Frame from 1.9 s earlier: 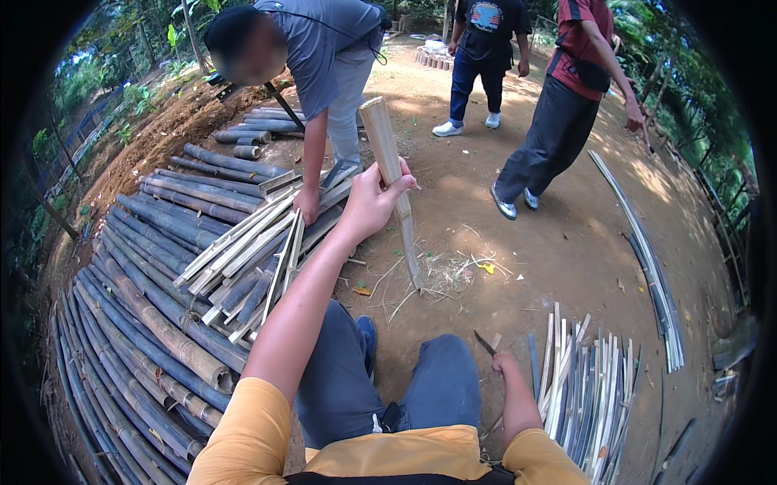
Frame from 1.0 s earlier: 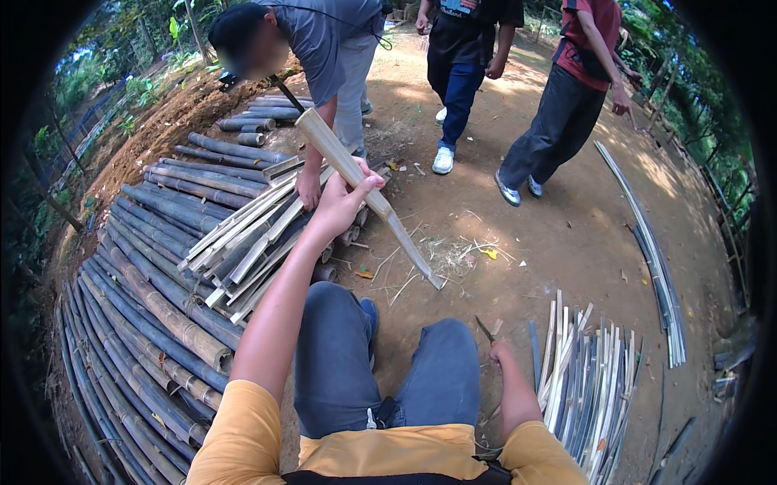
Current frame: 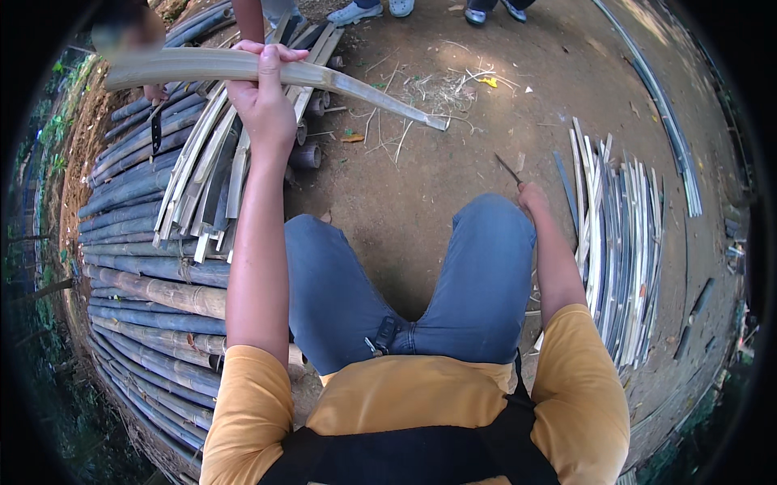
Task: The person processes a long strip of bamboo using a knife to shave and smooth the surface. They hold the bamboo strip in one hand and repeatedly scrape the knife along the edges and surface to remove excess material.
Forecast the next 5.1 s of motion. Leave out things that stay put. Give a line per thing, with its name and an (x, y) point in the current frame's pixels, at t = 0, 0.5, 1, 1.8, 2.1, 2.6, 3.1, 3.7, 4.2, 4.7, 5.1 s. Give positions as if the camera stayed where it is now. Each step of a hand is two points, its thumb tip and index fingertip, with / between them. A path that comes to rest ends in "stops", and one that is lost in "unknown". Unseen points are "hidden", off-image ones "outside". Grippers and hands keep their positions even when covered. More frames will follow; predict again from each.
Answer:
long pale bamboo strip: (297, 74) (297, 95) (273, 110) (271, 119) (272, 133) (272, 127) (270, 118) (293, 85) (270, 91) (251, 123) (252, 122)
knife with reddish handle: (514, 176) (513, 159) (399, 137) (424, 144) (424, 148) (419, 152) (430, 154) (438, 156) (438, 183) (429, 194) (433, 191)
left hand: (276, 43)/(271, 45) (241, 72)/(244, 78) (209, 94)/(209, 101) (211, 105)/(208, 113) (206, 123)/(201, 130) (205, 122)/(200, 128) (217, 102)/(207, 109) (237, 54)/(252, 65) (205, 52)/(216, 66) (180, 100)/(189, 110) (182, 97)/(194, 107)
right hand: (527, 192)/(527, 193) (519, 177)/(525, 182) (422, 170)/(427, 167) (430, 170)/(437, 168) (436, 170)/(443, 171) (435, 174)/(443, 176) (439, 179)/(447, 180) (439, 183)/(449, 183) (437, 206)/(445, 211) (429, 215)/(440, 213) (431, 220)/(436, 223)

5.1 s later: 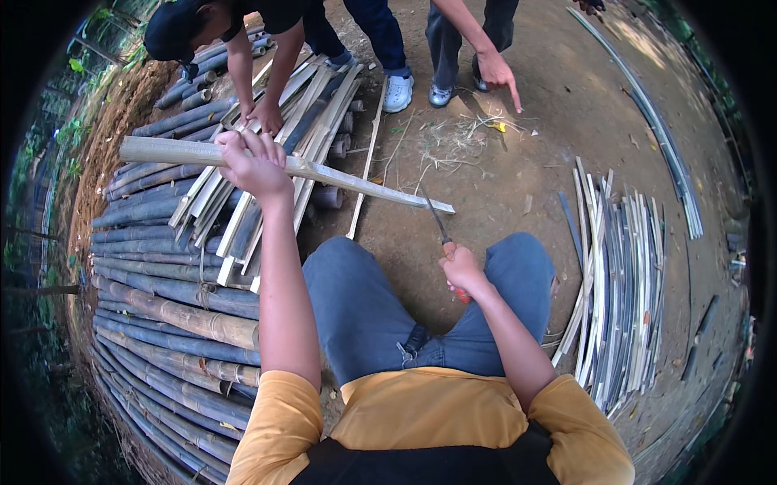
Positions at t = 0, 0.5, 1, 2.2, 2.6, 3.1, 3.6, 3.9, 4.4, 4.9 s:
long pale bamboo strip: (294, 166) (292, 166) (292, 176) (296, 188) (307, 225) (309, 234) (297, 219) (293, 213) (288, 194) (285, 191)
knife with reddish handle: (444, 234) (445, 230) (440, 231) (512, 229) (536, 238) (540, 241) (539, 231) (538, 225) (536, 213) (431, 208)
left hand: (229, 134)/(241, 145) (226, 135)/(236, 145) (229, 144)/(237, 153) (235, 157)/(244, 169) (247, 200)/(257, 208) (240, 212)/(253, 220) (230, 200)/(241, 208) (228, 191)/(240, 199) (223, 166)/(236, 174) (226, 172)/(235, 181)
right hand: (443, 261)/(448, 264) (448, 252)/(453, 258) (450, 256)/(454, 254) (526, 236)/(532, 237) (546, 250)/(548, 252) (545, 251)/(550, 254) (544, 253)/(538, 254) (540, 252)/(531, 247) (545, 229)/(549, 232) (448, 234)/(451, 230)

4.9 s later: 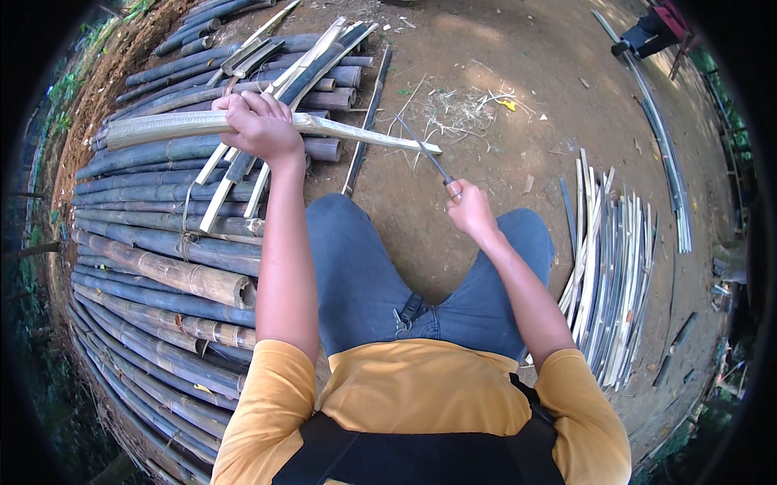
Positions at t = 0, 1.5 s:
long pale bamboo strip: (297, 122) (271, 125)
knife with reddish handle: (438, 169) (403, 160)
left hand: (234, 94)/(242, 105) (215, 112)/(227, 118)
right hand: (453, 198)/(456, 194) (423, 186)/(429, 184)

